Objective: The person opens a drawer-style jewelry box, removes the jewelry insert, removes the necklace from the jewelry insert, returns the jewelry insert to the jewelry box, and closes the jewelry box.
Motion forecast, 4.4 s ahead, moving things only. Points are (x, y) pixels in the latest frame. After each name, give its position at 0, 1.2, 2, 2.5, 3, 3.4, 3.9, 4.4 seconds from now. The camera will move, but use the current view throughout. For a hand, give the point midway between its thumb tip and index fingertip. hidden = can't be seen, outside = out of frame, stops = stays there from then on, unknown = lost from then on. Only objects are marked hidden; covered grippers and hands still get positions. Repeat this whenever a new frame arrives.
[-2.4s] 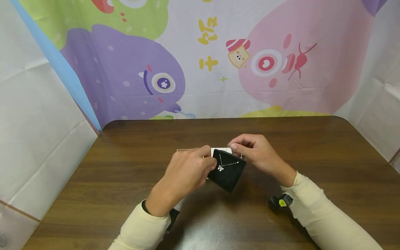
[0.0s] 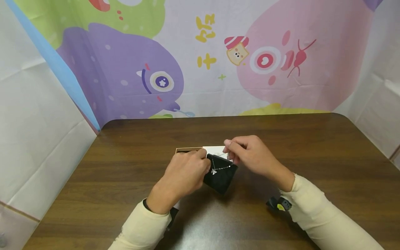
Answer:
black jewelry insert: (221, 174) (223, 180) (226, 180) (233, 185) (234, 187) (235, 188) stops
silver pendant necklace: (219, 167) (223, 166) (227, 158) (230, 155) (231, 152) (234, 147) (235, 146) (239, 140)
left hand: (201, 168) (205, 172) (209, 173) (217, 175) stops
right hand: (222, 147) (224, 144) (227, 138) (230, 135) (233, 132) (235, 130) (236, 129) (242, 124)

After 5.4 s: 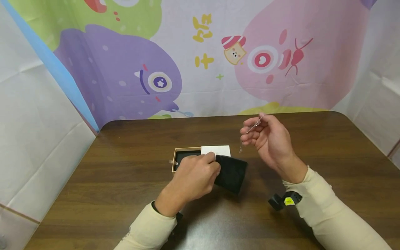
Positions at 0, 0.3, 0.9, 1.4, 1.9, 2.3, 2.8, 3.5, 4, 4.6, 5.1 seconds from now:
black jewelry insert: (229, 174) (229, 174) (229, 173) (229, 173) (228, 172) (228, 171) (227, 170) (226, 170) (226, 170) stops
silver pendant necklace: (248, 132) (251, 130) (256, 130) (258, 130) (260, 132) (261, 132) (259, 133) (258, 135) (258, 136) (257, 138) (256, 142)
right hand: (249, 119) (252, 117) (256, 116) (257, 118) (259, 117) (259, 118) (258, 119) (255, 122) (253, 124) (253, 126) (250, 129)

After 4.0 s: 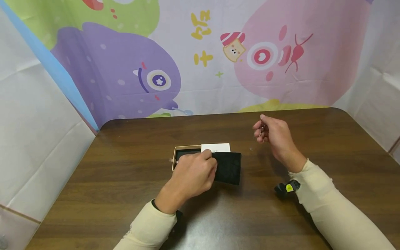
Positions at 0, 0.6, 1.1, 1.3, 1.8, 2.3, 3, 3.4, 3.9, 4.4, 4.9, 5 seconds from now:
silver pendant necklace: (258, 134) (257, 136) (256, 140) (256, 141) (252, 147) stops
right hand: (253, 122) (252, 124) (250, 126) (249, 128) (248, 133) (250, 137) (251, 141) (251, 142) (253, 143) (255, 143) (253, 137) (253, 137)

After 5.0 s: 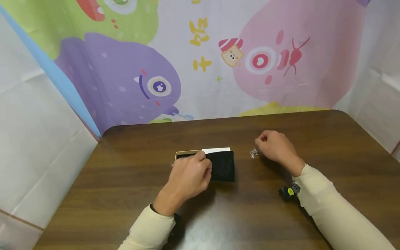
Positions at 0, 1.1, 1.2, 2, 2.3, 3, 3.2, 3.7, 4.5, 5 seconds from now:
black jewelry insert: (220, 167) (212, 160) (211, 159) (201, 156) (200, 157) (193, 157) (191, 157) (189, 159) stops
left hand: (205, 168) (197, 162) (197, 162) (187, 161) (186, 161) (179, 156) (176, 156) (176, 159) (179, 160) (179, 162)
right hand: (253, 140) (235, 152) (234, 153) (230, 159) stops

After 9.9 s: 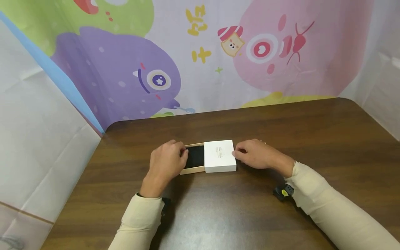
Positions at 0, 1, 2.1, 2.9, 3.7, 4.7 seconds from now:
left hand: (183, 151) (178, 148) (176, 151) (177, 156) stops

